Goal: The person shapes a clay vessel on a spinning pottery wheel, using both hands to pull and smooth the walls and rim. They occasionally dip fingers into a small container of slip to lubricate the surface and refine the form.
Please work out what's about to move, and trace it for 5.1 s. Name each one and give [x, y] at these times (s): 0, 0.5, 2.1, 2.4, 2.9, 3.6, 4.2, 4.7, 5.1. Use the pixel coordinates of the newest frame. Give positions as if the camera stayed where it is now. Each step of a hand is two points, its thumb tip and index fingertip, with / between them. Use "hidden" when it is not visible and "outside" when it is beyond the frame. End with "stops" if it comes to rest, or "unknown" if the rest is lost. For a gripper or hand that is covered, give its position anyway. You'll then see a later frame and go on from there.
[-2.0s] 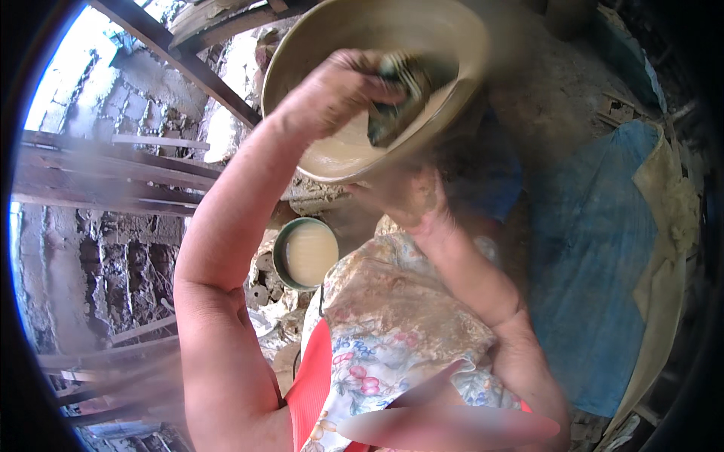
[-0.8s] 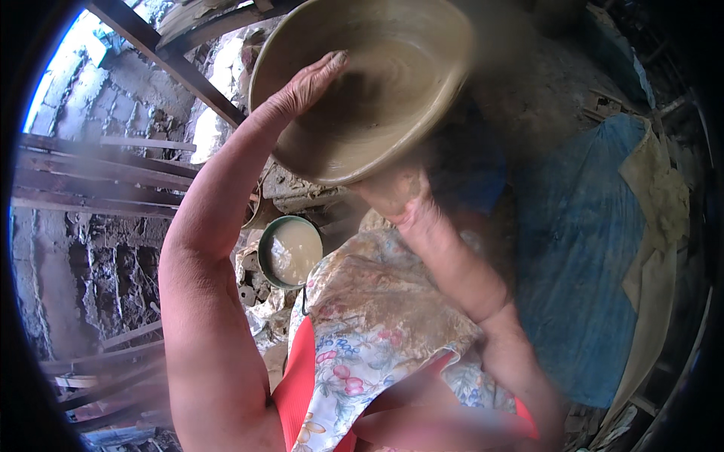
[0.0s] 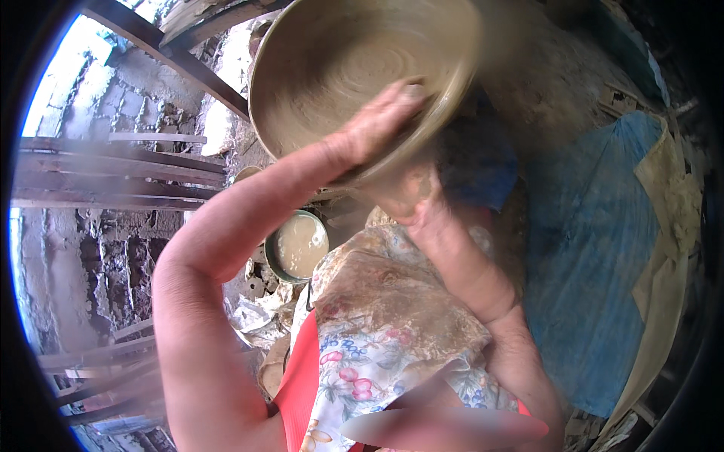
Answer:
wet clay vessel with spout: [364, 81] [363, 85] [360, 67] [356, 61] [353, 47] [357, 33] [357, 35] [351, 33] [362, 29]
dark clay-soaked sponge: [419, 93] [389, 123] hidden hidden hidden hidden hidden hidden hidden
round pottery wheel head: hidden hidden hidden [425, 118] [416, 104] [409, 99] [412, 100] [412, 100] [406, 103]
clay-covered square board: hidden hidden hidden [417, 120] [408, 111] [380, 96] [381, 95] [381, 95] [392, 92]
left hand: [416, 100]/[420, 79] [390, 150]/[384, 112] [360, 186]/[370, 115] [329, 179]/[321, 167] [393, 138]/[391, 134] [371, 118]/[352, 80] [387, 125]/[357, 83] [380, 94]/[386, 98] [369, 95]/[353, 83]
right hand: [413, 127]/[372, 112] [416, 127]/[379, 117] [446, 115]/[430, 110] [460, 91]/[458, 98] [434, 95]/[432, 98] [396, 108]/[395, 111] [399, 115]/[399, 115] [424, 105]/[418, 108] [449, 98]/[447, 99]

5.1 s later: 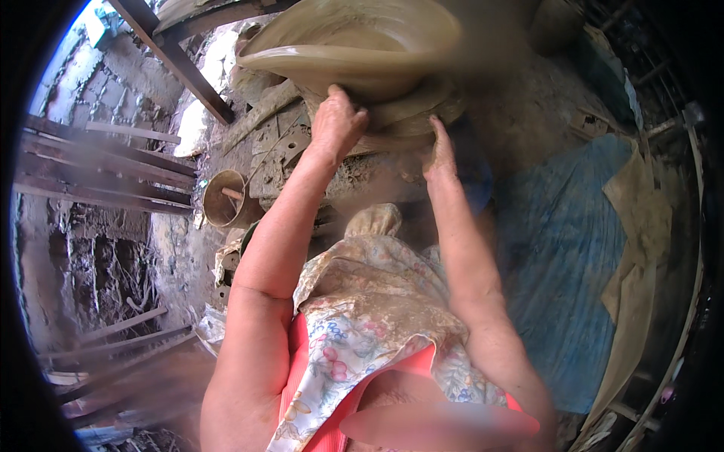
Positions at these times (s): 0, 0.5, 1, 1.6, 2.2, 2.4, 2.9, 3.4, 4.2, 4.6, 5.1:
wet clay vessel with spout: [355, 45] [368, 39] [388, 37] [404, 41] [402, 41] [402, 41] [408, 46] [406, 45] [414, 46] [419, 50] [423, 56]
round pottery wheel head: [389, 120] [381, 119] [383, 109] [386, 108] [383, 115] [383, 115] [383, 115] [381, 116] [376, 105] [366, 110] [367, 111]
clay-covered square board: [382, 108] [367, 97] [382, 91] [391, 97] [395, 100] [395, 100] [395, 100] [392, 101] [401, 105] [404, 111] [410, 118]
left hand: [358, 109]/[343, 97] [383, 123]/[383, 125] [379, 96]/[378, 90] [378, 95]/[370, 80] [388, 94]/[366, 74] [391, 98]/[369, 76] [389, 97]/[385, 80] [361, 89]/[355, 80] [404, 129]/[405, 130] [414, 131]/[412, 107] [411, 134]/[407, 105]
right hand: [429, 118]/[426, 119] [421, 118]/[438, 117] [412, 124]/[426, 120] [459, 82]/[454, 87] [451, 88]/[462, 87] [453, 90]/[463, 87] [456, 92]/[467, 90] [452, 92]/[468, 91] [446, 110]/[453, 119] [436, 120]/[435, 124] [423, 126]/[419, 128]

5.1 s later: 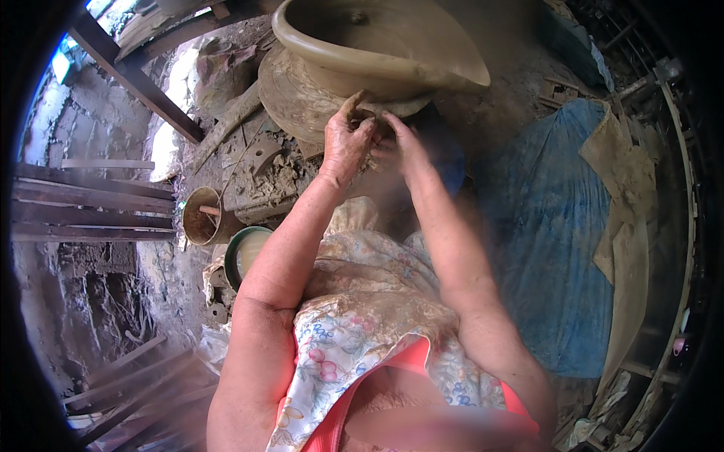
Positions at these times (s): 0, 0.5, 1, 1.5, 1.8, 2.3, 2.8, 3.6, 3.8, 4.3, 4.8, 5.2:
wet clay vessel with spout: [376, 45] [378, 46] [378, 46] [382, 50] [379, 47] [379, 46] [373, 36] [345, 33] [349, 29] [399, 22] [391, 24] [359, 20]
round pottery wheel head: [324, 104] [319, 100] [308, 95] [308, 95] [308, 95] [308, 95] [332, 105] [350, 129] stops
clay-covered square board: [366, 104] [367, 106] [364, 109] [364, 109] [364, 109] [364, 109] [354, 103] [359, 104] [354, 98] stops
left hand: [372, 121]/[365, 94] [362, 123]/[354, 94] [365, 123]/[348, 91] [361, 124]/[353, 93] [362, 118]/[368, 97] [352, 106]/[344, 99] [308, 121]/[307, 120] [282, 58]/[279, 55] [320, 66]/[316, 62] [389, 78]/[384, 73] [376, 75]/[372, 71] [325, 61]/[323, 58]
right hand: [383, 113]/[382, 116] [374, 117]/[372, 122] [369, 125]/[367, 127] [365, 125]/[358, 131] [365, 128]/[362, 129] [370, 122]/[366, 126] [388, 106]/[405, 105] [393, 86]/[404, 82] [389, 84]/[400, 81] [411, 86]/[418, 81] [397, 87]/[400, 83] [395, 88]/[396, 86]

